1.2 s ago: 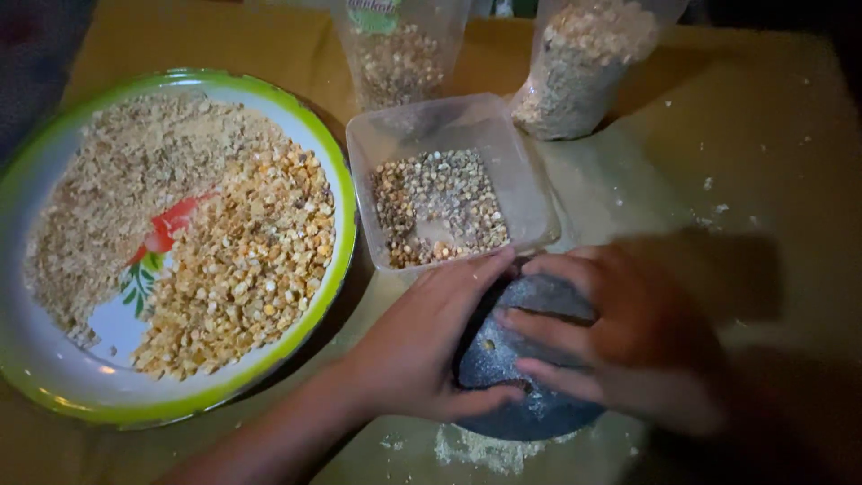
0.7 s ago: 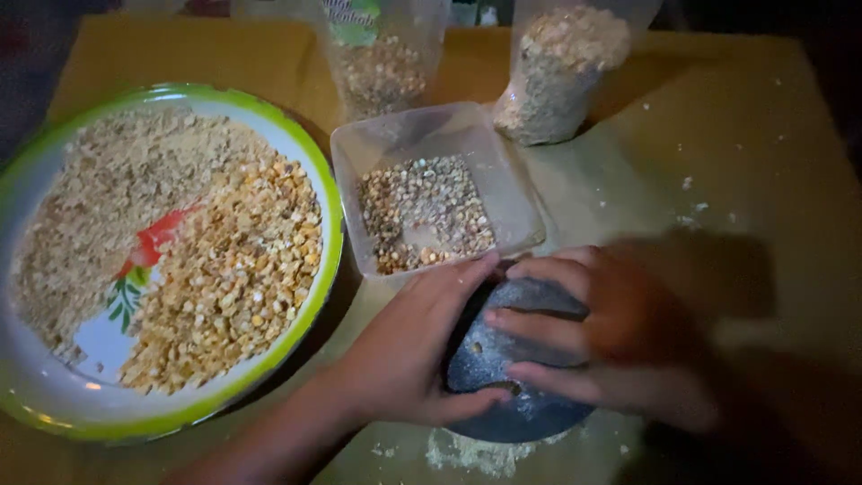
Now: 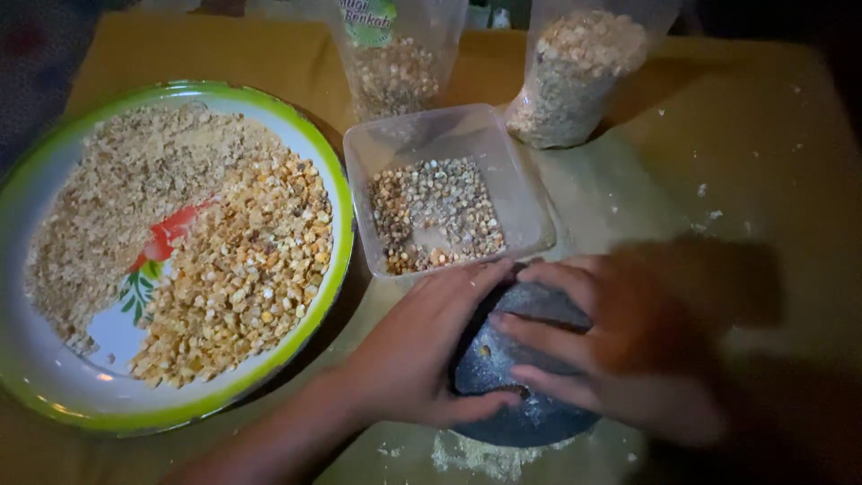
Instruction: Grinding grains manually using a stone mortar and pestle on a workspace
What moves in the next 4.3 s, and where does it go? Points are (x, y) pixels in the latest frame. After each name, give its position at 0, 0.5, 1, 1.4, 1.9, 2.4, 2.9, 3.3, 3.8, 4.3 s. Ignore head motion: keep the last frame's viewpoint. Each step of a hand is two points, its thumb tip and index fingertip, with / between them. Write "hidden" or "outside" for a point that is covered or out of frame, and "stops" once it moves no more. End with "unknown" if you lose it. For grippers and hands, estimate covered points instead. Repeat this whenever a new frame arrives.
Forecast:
round gray stone pestle: (544, 325) (544, 323) (545, 324) (575, 279) (564, 299) (568, 293) (564, 304) (560, 324) (556, 325) (564, 323)
left hand: (514, 399)/(509, 268) (513, 396)/(512, 266) (515, 395)/(512, 267) (516, 400)/(510, 323) (515, 404)/(513, 303) (513, 400)/(522, 337) (518, 403)/(514, 339) (509, 401)/(509, 276) stops
right hand: (521, 368)/(504, 320) (518, 370)/(503, 323) (517, 372)/(501, 324) (555, 325)/(548, 263) (547, 352)/(529, 291) (551, 342)/(534, 288) (548, 355)/(528, 301) (536, 375)/(515, 329) (531, 376)/(515, 330) (544, 371)/(521, 322)

